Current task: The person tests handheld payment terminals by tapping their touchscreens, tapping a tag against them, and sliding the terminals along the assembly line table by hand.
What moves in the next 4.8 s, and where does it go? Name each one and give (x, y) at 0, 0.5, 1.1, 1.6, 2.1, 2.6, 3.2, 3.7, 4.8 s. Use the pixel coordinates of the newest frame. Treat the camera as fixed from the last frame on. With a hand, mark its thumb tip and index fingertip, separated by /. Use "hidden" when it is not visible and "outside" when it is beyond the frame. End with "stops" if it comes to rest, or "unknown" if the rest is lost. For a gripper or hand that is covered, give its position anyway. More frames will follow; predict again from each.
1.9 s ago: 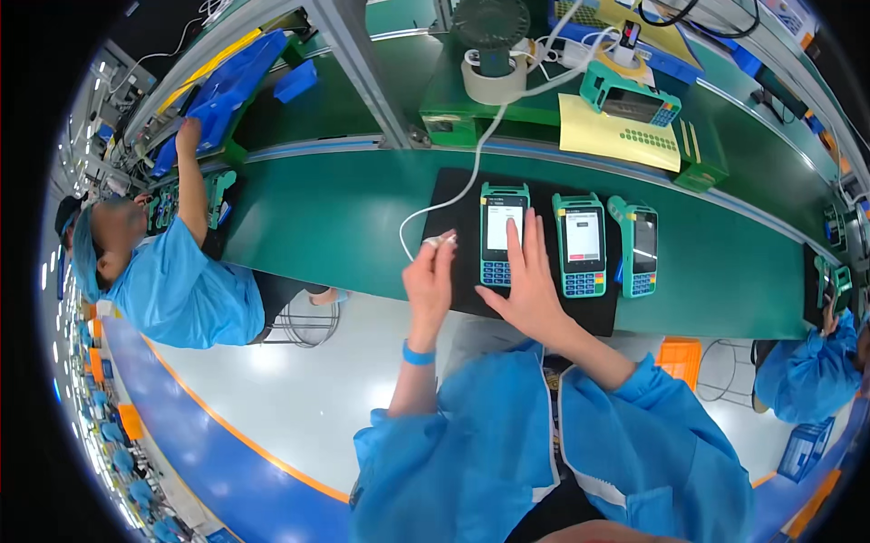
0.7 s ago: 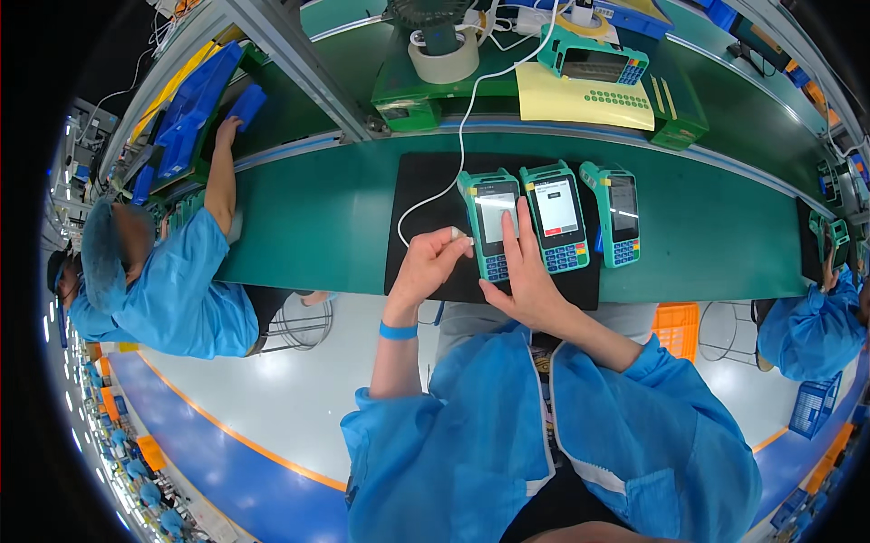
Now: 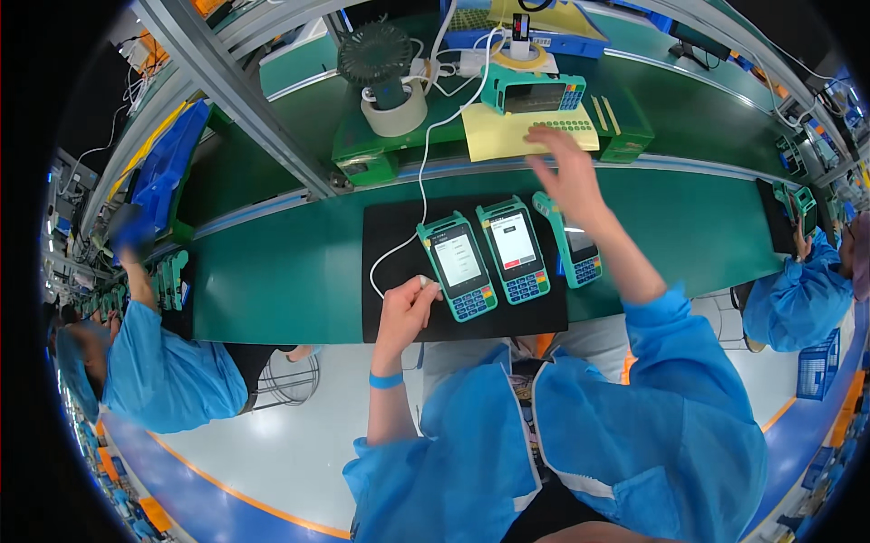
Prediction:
white charging cable: (423, 170) (419, 169) (430, 168) (435, 181) (439, 170) (513, 180) (510, 196) (420, 207) (376, 211)
green payment terminal: (458, 266) (459, 268) (474, 273) (425, 282) (412, 276) (583, 240) (689, 210) (778, 224) (778, 224)
green payment terminal: (514, 250) (514, 250) (514, 250) (514, 250) (514, 250) (666, 235) (733, 214) (791, 214) (791, 214)
green payment terminal: (576, 247) (576, 247) (576, 247) (576, 247) (576, 247) (700, 243) (732, 218) (748, 204) (748, 204)
black mat: (465, 271) (465, 271) (465, 271) (465, 271) (465, 271) (610, 256) (691, 226) (779, 222) (779, 222)
green payment terminal: hidden hidden (215, 285) (215, 285) (215, 285) (215, 285) (215, 285) (215, 285) (260, 288)
green payment terminal: hidden hidden (237, 265) (237, 265) (237, 265) (237, 265) (237, 265) (237, 265) (293, 271)
green payment terminal: hidden hidden (270, 261) (270, 261) (270, 261) (270, 261) (270, 261) (270, 261) (341, 276)
black mat: hidden hidden (257, 286) (257, 286) (257, 286) (257, 286) (257, 286) (257, 286) (302, 300)
blue and white card: hidden hidden (289, 273) (289, 273) (289, 273) (289, 273) (289, 273) (289, 273) (361, 295)
left hand: (436, 287)/(437, 300) (443, 283)/(441, 294) (471, 265)/(455, 277) (418, 296)/(412, 306) (401, 288)/(394, 284) (548, 263)/(544, 258) (535, 297)/(541, 307) (290, 346)/(302, 349) (251, 391)/(258, 382)
right hand: (531, 165)/(529, 143) (528, 144)/(530, 139) (441, 215)/(443, 209) (452, 308)/(439, 259) (453, 325)/(444, 276) (539, 293)/(542, 245) (659, 248)/(671, 210) (444, 272)/(432, 245) (386, 271)/(399, 282)

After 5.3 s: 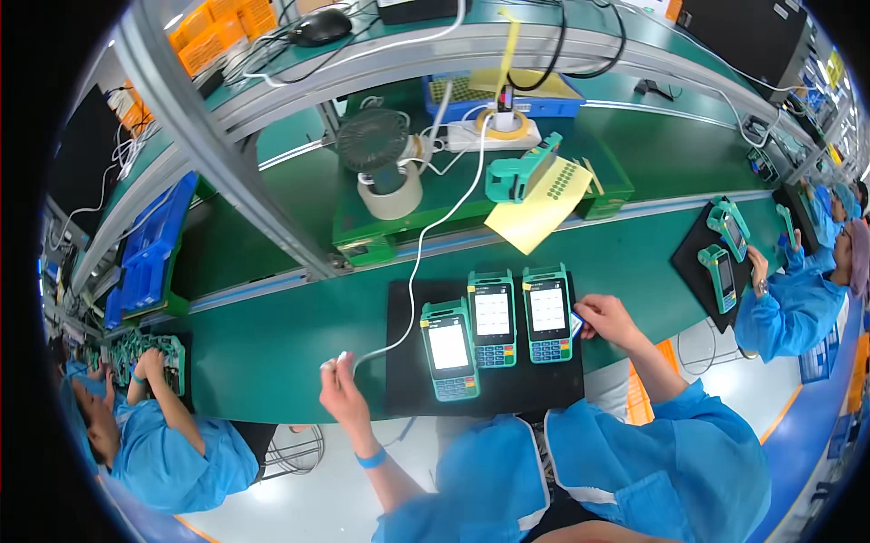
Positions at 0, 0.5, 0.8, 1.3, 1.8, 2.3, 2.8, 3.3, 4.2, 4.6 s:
yellow sticker sheet: (540, 206) (545, 196) (541, 196) (505, 202) stops
left hand: (339, 363)/(344, 361) (373, 352)/(375, 348) (372, 351)/(374, 347) (374, 352)/(374, 347) (434, 348)/(433, 338) (522, 330)/(523, 340) (522, 335)/(521, 348) (525, 331)/(522, 345) (528, 331)/(524, 343) (545, 315)/(532, 327)
right hand: (575, 304)/(574, 311) (520, 244)/(512, 219) (502, 238)/(495, 214) (475, 231)/(471, 215) (527, 363)/(546, 299) (543, 362)/(564, 294) (535, 368)/(548, 301) (542, 300)/(548, 254) (517, 208)/(515, 197) (520, 216)/(520, 208)

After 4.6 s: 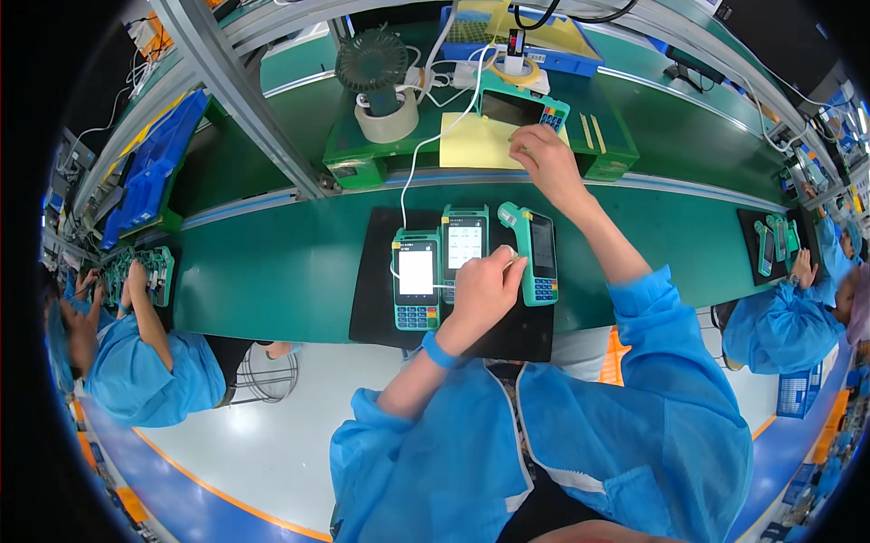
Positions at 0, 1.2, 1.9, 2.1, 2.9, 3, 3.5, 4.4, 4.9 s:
white charging cable: (406, 187) (403, 182) (388, 185) (391, 189) (408, 210) (412, 209) (398, 180) (389, 189) (390, 189)
green payment terminal: (465, 250) (465, 250) (477, 254) (483, 263) (487, 260) (491, 260) (484, 267) (495, 256) (491, 263)
left hand: (524, 260)/(509, 270) (489, 265)/(492, 279) (426, 280)/(428, 284) (449, 275)/(450, 282) (483, 275)/(476, 282) (486, 275)/(476, 280) (466, 281)/(458, 286) (503, 269)/(489, 275) (486, 276)/(472, 282)
right hand: (515, 157)/(516, 149) (520, 289)/(526, 237) (459, 298)/(486, 230) (467, 312)/(497, 241) (491, 303)/(499, 241) (502, 294)/(501, 236) (542, 162)/(540, 148) (488, 207)/(487, 204) (493, 218)/(498, 193)

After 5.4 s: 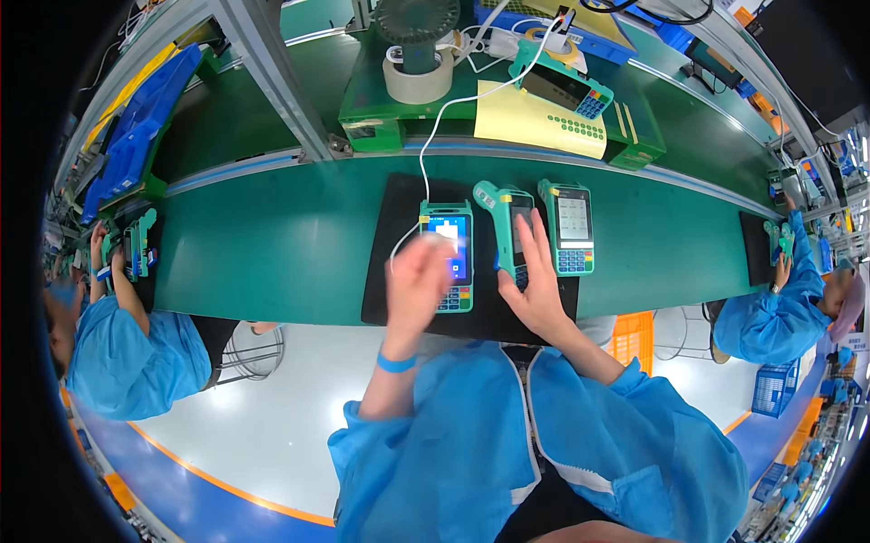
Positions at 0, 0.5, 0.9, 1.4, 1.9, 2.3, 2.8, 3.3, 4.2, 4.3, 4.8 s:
white charging cable: (423, 149) (409, 154) (407, 149) (412, 159) (417, 141) (423, 140) (417, 149) (428, 154) (441, 140) (455, 131) (504, 158)
green payment terminal: (449, 257) (449, 257) (466, 249) (467, 255) (466, 257) (462, 256) (463, 258) (473, 260) (412, 254) (432, 252) (593, 241)
green payment terminal: (510, 236) (514, 235) (522, 239) (522, 239) (522, 239) (522, 239) (522, 239) (522, 239) (522, 239) (522, 239) (657, 228)
green payment terminal: (571, 228) (571, 228) (571, 228) (571, 228) (571, 228) (571, 228) (571, 228) (571, 228) (571, 228) (571, 228) (693, 219)
black mat: (472, 262) (472, 262) (472, 262) (472, 262) (472, 262) (472, 262) (472, 262) (472, 262) (472, 262) (495, 265) (610, 256)
yellow sticker sheet: (540, 121) (540, 121) (540, 121) (540, 121) (540, 121) (536, 120) (539, 117) (558, 131) stops
left hand: (447, 251)/(454, 258) (399, 264)/(407, 257) (425, 259)/(431, 256) (429, 272)/(426, 281) (426, 262)/(425, 274) (426, 265)/(427, 271) (451, 264)/(446, 264) (479, 258)/(464, 265) (378, 275)/(373, 273) (396, 274)/(390, 272) (541, 266)/(543, 254)
right hand: (504, 277)/(521, 219) (492, 302)/(489, 257) (437, 320)/(462, 250) (436, 314)/(462, 246) (452, 305)/(461, 247) (569, 133)/(572, 119) (563, 131)/(568, 125) (463, 196)/(465, 190) (479, 324)/(477, 313) (476, 327)/(473, 312) (535, 288)/(551, 244)

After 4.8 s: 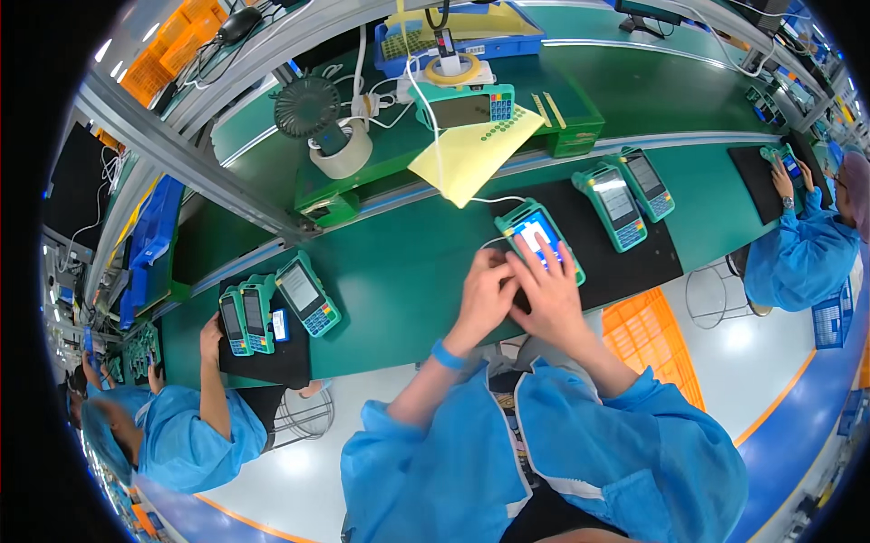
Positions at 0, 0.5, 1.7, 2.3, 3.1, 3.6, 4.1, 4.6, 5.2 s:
white charging cable: (449, 190) (473, 185) (309, 192) (347, 173) (416, 187) (451, 178) (470, 175) (377, 180) (347, 194)
green payment terminal: (540, 244) (561, 243) (686, 189) stops
green payment terminal: (612, 206) (635, 200) (703, 164) (711, 159) stops
green payment terminal: (644, 182) (661, 177) (709, 152) (726, 153) stops
black mat: (587, 248) (609, 241) (682, 183) stops
green payment terminal: (234, 322) (234, 322) (234, 322) (259, 319) (388, 296) (457, 268) stops
green payment terminal: (257, 314) (257, 314) (257, 314) (286, 307) (435, 276) (506, 241) stops
green payment terminal: (306, 295) (306, 295) (306, 295) (337, 279) (514, 232) (572, 201) (572, 201) (581, 206) (589, 242)
black mat: (264, 339) (264, 339) (264, 339) (293, 326) (426, 299) (484, 277) stops
yellow sticker sheet: (472, 156) (472, 156) (472, 156) (481, 139) (519, 121) (528, 126) stops
green payment terminal with dark screen: (464, 106) (464, 106) (464, 106) (464, 106) (464, 106) (486, 89) (529, 86) stops
blue and white card: (280, 324) (280, 324) (280, 324) (312, 316) (476, 281) (545, 244) stops
left hand: (515, 281)/(516, 268) (544, 283)/(541, 277) (216, 333)/(222, 333) (237, 328)/(243, 337) (354, 315)/(355, 320) (405, 313)/(405, 316) (416, 303)/(422, 307) (329, 321)/(330, 313) (555, 265)/(553, 275)
right hand: (513, 303)/(510, 258) (549, 296)/(540, 260) (656, 194)/(659, 161) (491, 158)/(483, 132) (511, 133)/(520, 110) (513, 84)/(508, 59) (566, 93)/(566, 71) (581, 256)/(585, 200) (569, 287)/(601, 241)

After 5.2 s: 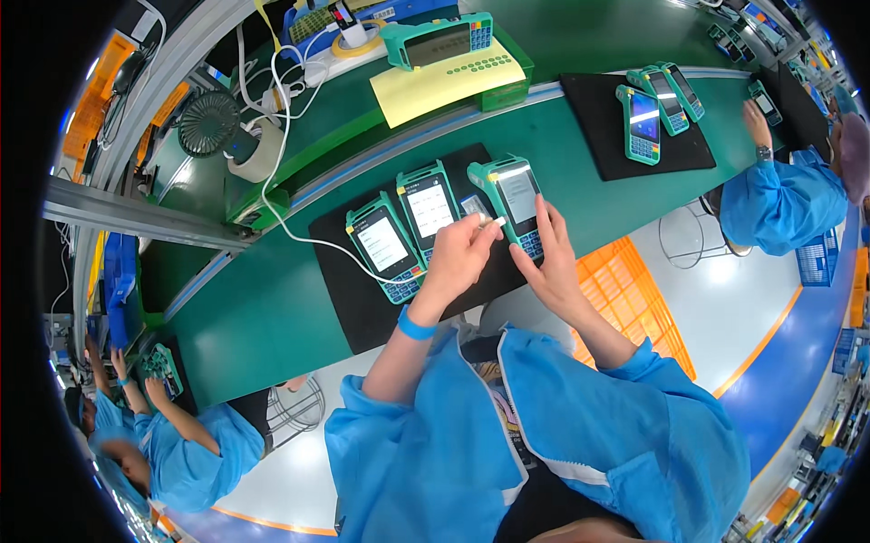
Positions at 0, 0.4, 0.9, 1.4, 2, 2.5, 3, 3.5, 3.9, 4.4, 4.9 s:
white charging cable: (265, 197) (277, 183) (280, 182) (287, 182) (290, 177) (288, 180) (276, 186) (276, 195) (279, 203) (281, 186) (280, 178)
green payment terminal: (515, 204) (515, 207) (513, 205) (505, 201) (511, 202) (507, 199) (517, 201) (533, 197) (533, 196) (547, 212) (539, 193)
yellow sticker sheet: (446, 83) (446, 83) (446, 83) (446, 83) (439, 89) (443, 90) (428, 94) (442, 91) (449, 88) stops
left hand: (493, 228)/(494, 238) (494, 228)/(494, 242) (495, 223)/(493, 237) (500, 221)/(495, 232) (503, 226)/(492, 237) (505, 227)/(493, 238) (495, 228)/(487, 237) (523, 210)/(511, 217) (541, 199)/(526, 206) (511, 204)/(503, 208) (486, 209)/(483, 224)
right hand: (513, 249)/(544, 195) (513, 245)/(545, 194) (514, 246)/(545, 194) (515, 247)/(542, 192) (488, 78)/(481, 65) (488, 86)/(485, 77) (473, 92)/(472, 81) (488, 102)/(488, 95) (515, 148)/(514, 145) (488, 155)/(489, 122) (504, 225)/(527, 163)

